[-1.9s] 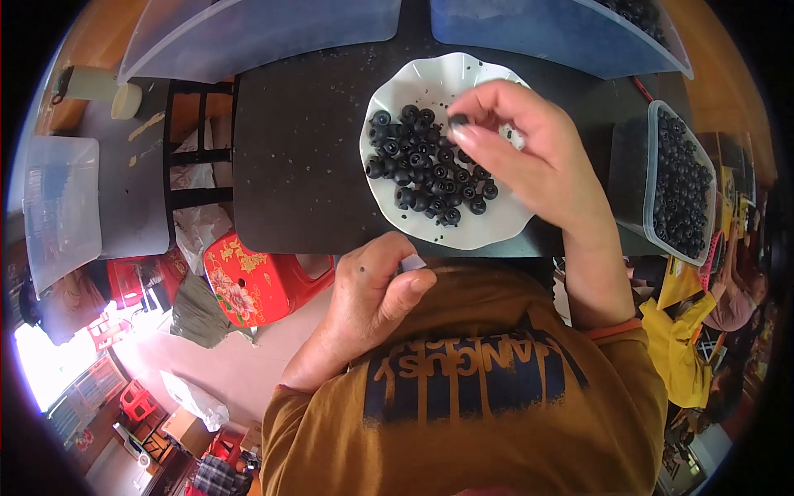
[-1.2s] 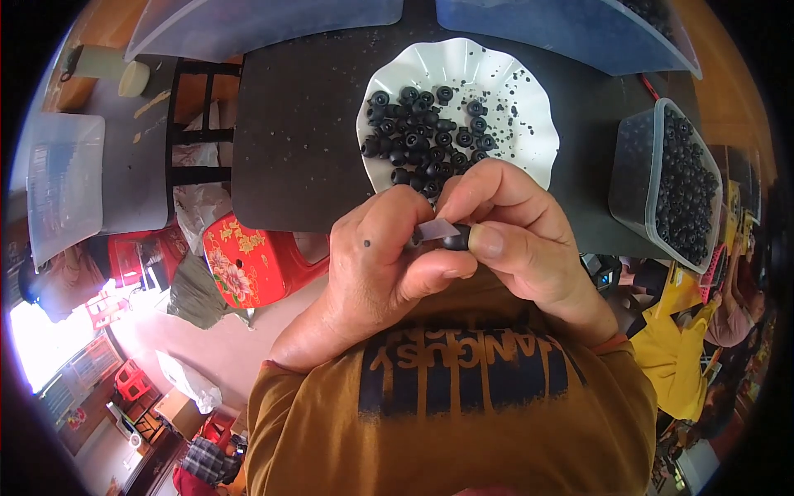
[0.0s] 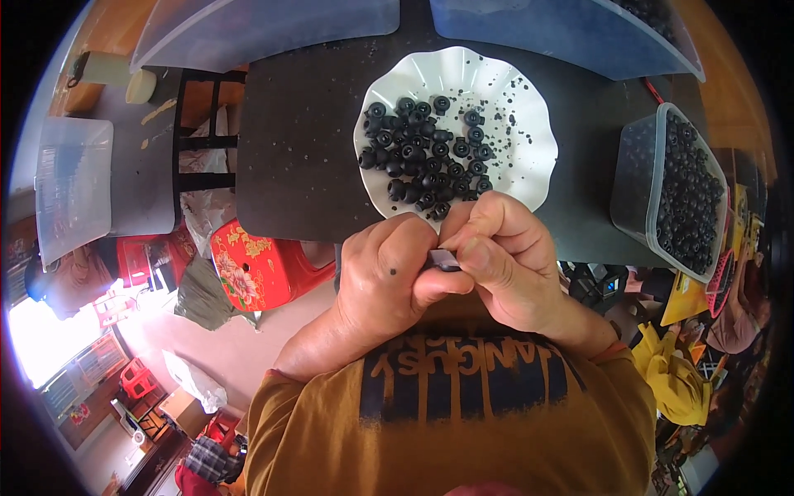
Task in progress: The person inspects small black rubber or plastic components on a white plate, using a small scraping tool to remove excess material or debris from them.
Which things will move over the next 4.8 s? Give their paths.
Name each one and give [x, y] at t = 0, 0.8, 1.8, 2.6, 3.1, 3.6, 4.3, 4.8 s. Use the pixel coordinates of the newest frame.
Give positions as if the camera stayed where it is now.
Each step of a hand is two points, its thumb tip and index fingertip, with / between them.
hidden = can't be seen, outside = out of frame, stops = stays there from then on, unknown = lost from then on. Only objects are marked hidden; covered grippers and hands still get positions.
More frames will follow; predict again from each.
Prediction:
small metal scraping tool: [440, 258] [417, 272] [313, 226] [320, 201] [325, 184] [319, 188] [409, 236] [449, 256]
small black round component: hidden hidden hidden hidden hidden [457, 112] [493, 212] [477, 252]
left hand: [482, 288]/[423, 254] [434, 300]/[414, 290] [286, 175]/[315, 202] [270, 173]/[305, 195] [304, 135]/[327, 169] [296, 137]/[319, 168] [426, 255]/[412, 255] [489, 291]/[448, 253]

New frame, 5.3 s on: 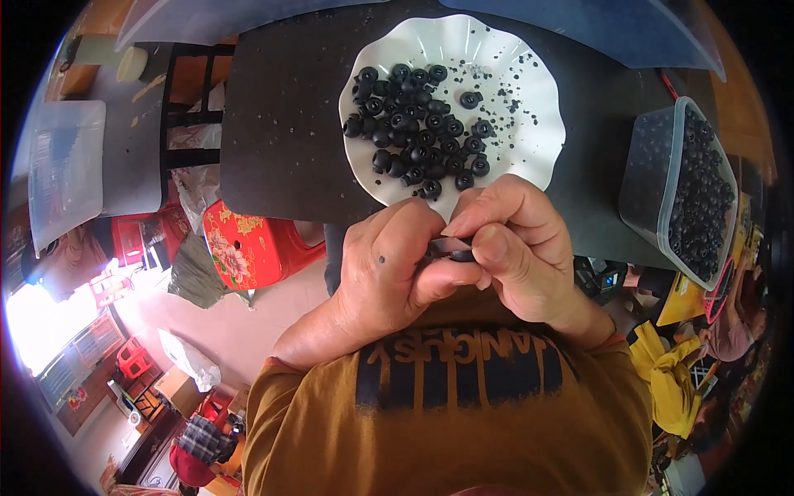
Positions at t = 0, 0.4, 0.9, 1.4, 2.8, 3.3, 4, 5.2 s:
small metal scraping tool: [444, 246] [450, 253] [450, 257] [443, 264] [423, 253] [398, 248] [411, 239] [419, 257]
small black round component: [462, 252] [461, 262] [456, 264] [446, 257] hidden hidden hidden hidden
small black round component: hidden hidden hidden hidden [448, 82] [484, 165] [442, 225] [431, 263]
left hand: [488, 289]/[435, 239] [495, 291]/[429, 248] [487, 290]/[424, 257] [483, 285]/[433, 251] [442, 271]/[431, 259] [427, 267]/[409, 264] [468, 283]/[416, 230] [467, 300]/[410, 240]
right hand: [497, 242]/[465, 229] [490, 261]/[470, 251] [486, 255]/[469, 249] [468, 256]/[460, 249] [455, 86]/[456, 73] [516, 155]/[460, 117] [471, 210]/[446, 203] [461, 241]/[447, 240]

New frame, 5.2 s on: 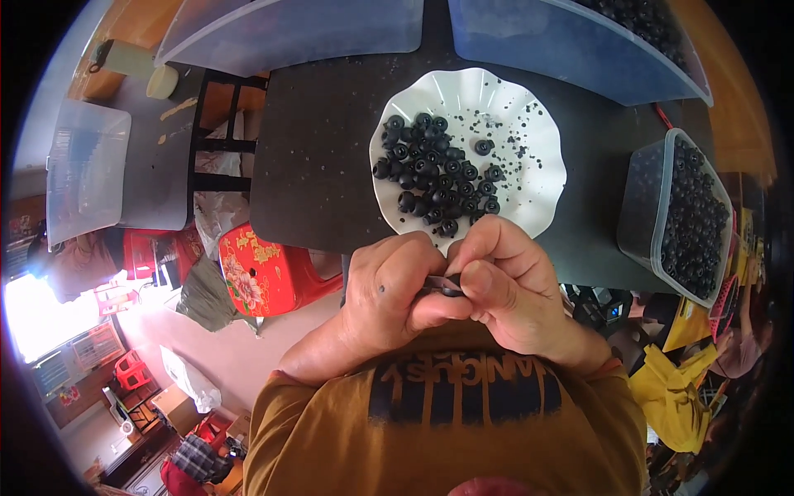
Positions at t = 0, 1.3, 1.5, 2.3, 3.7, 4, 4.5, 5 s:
small metal scraping tool: [440, 284] [123, 244] [242, 244] [452, 296] [431, 294] [429, 293] [437, 298] [444, 303]
small black round component: [453, 286] [466, 255] [458, 168] hidden hidden hidden hidden hidden
small black round component: [484, 146] [484, 146] [485, 145] [487, 142] [444, 300] [441, 300] [445, 300] [450, 303]
left hand: [482, 320]/[432, 270] [71, 255]/[87, 248] [191, 209]/[199, 217] [458, 304]/[443, 297] [462, 334]/[430, 284] [466, 333]/[428, 285] [472, 333]/[430, 286] [472, 330]/[427, 294]
right hand: [478, 268]/[466, 269] [497, 247]/[491, 243] [476, 152]/[478, 165] [496, 154]/[493, 141] [469, 301]/[433, 289] [462, 304]/[434, 286] [453, 309]/[437, 287] [458, 310]/[443, 289]

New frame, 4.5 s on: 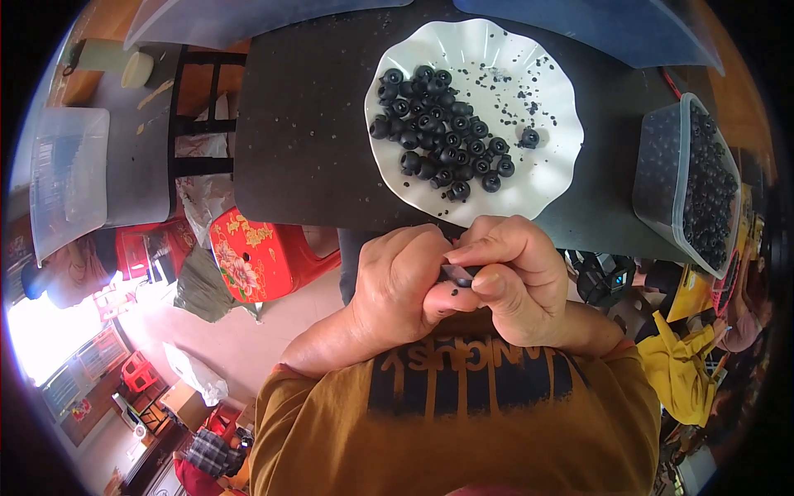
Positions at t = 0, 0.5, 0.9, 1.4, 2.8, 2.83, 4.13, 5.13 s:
small metal scraping tool: [455, 273] [462, 278] [454, 284] [458, 280] [428, 283] [429, 283] [447, 276] [430, 262]
small black round component: hidden hidden hidden hidden hidden hidden [428, 123] [449, 265]
pile of small black components: [434, 130] [434, 130] [434, 130] [434, 130] [411, 117] [418, 118] [493, 120] [496, 141]
left hand: [500, 312]/[444, 258] [497, 307]/[440, 267] [500, 312]/[434, 270] [500, 313]/[440, 269] [445, 296]/[424, 290] [446, 295]/[425, 289] [463, 292]/[441, 281] [478, 304]/[422, 260]
right hand: [478, 285]/[457, 259] [482, 285]/[464, 261] [483, 282]/[460, 262] [475, 286]/[457, 259] [412, 134]/[410, 111] [417, 135]/[412, 112] [438, 132]/[440, 116] [472, 268]/[439, 251]

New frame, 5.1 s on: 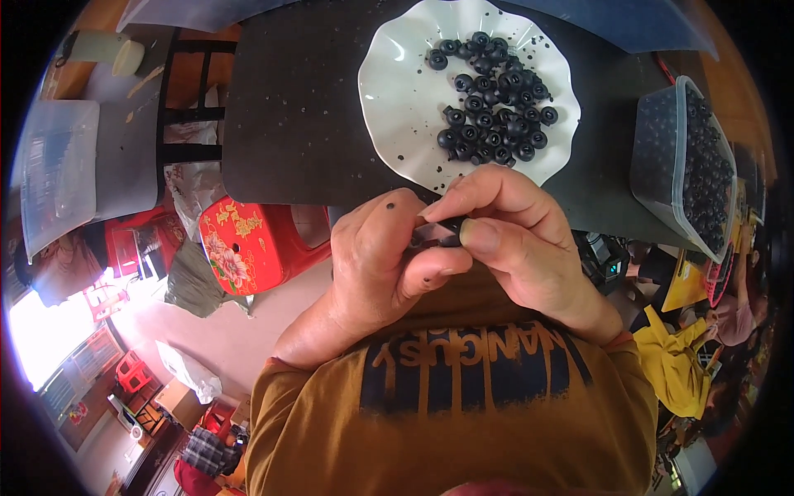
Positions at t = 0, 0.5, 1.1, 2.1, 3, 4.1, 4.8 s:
small metal scraping tool: [429, 233] [429, 232] [431, 239] [422, 254] [427, 251] [395, 253] [435, 235]
small black round component: [452, 232] [442, 238] [441, 244] [435, 259] [434, 254] hidden hidden
left hand: [484, 276]/[420, 233] [482, 277]/[420, 234] [482, 277]/[420, 232] [477, 291]/[410, 240] [476, 276]/[412, 241] [406, 272]/[397, 275] [455, 246]/[427, 253]
right hand: [476, 235]/[441, 217] [477, 233]/[439, 221] [470, 240]/[448, 234] [459, 242]/[439, 245] [461, 234]/[438, 238] [409, 21]/[426, 6] [466, 115]/[463, 104]

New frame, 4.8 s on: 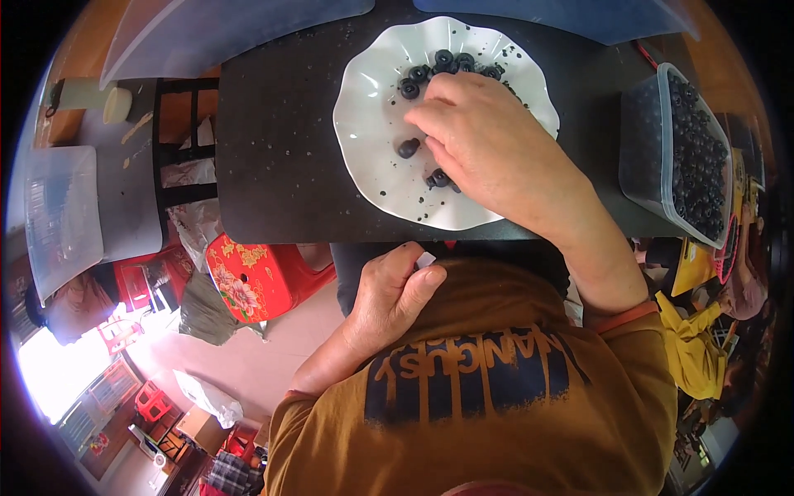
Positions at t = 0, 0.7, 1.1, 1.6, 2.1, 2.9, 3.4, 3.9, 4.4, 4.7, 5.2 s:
small metal scraping tool: [424, 260] [393, 259] [401, 259] [424, 252] [425, 266] [362, 287] hidden hidden hidden hidden [404, 262]
small black round component: hidden [433, 228] [437, 245] [436, 258] [434, 274] [398, 214] hidden hidden hidden hidden hidden
left hand: [443, 271]/[419, 277] [448, 275]/[400, 254] [461, 287]/[402, 247] [472, 295]/[409, 247] [471, 289]/[408, 258] [361, 307]/[374, 291] [383, 302]/[395, 302] [407, 288]/[417, 290] [386, 291]/[400, 294] [375, 290]/[393, 292] [415, 274]/[411, 279]
right hand: [441, 142]/[437, 132] [457, 223]/[417, 186] [460, 238]/[428, 230] [463, 235]/[448, 246] [458, 244]/[448, 260] [421, 170]/[403, 203] [285, 412]/[263, 386] [578, 398]/[530, 393] [528, 362]/[484, 344] [495, 365]/[466, 343] [503, 218]/[496, 196]

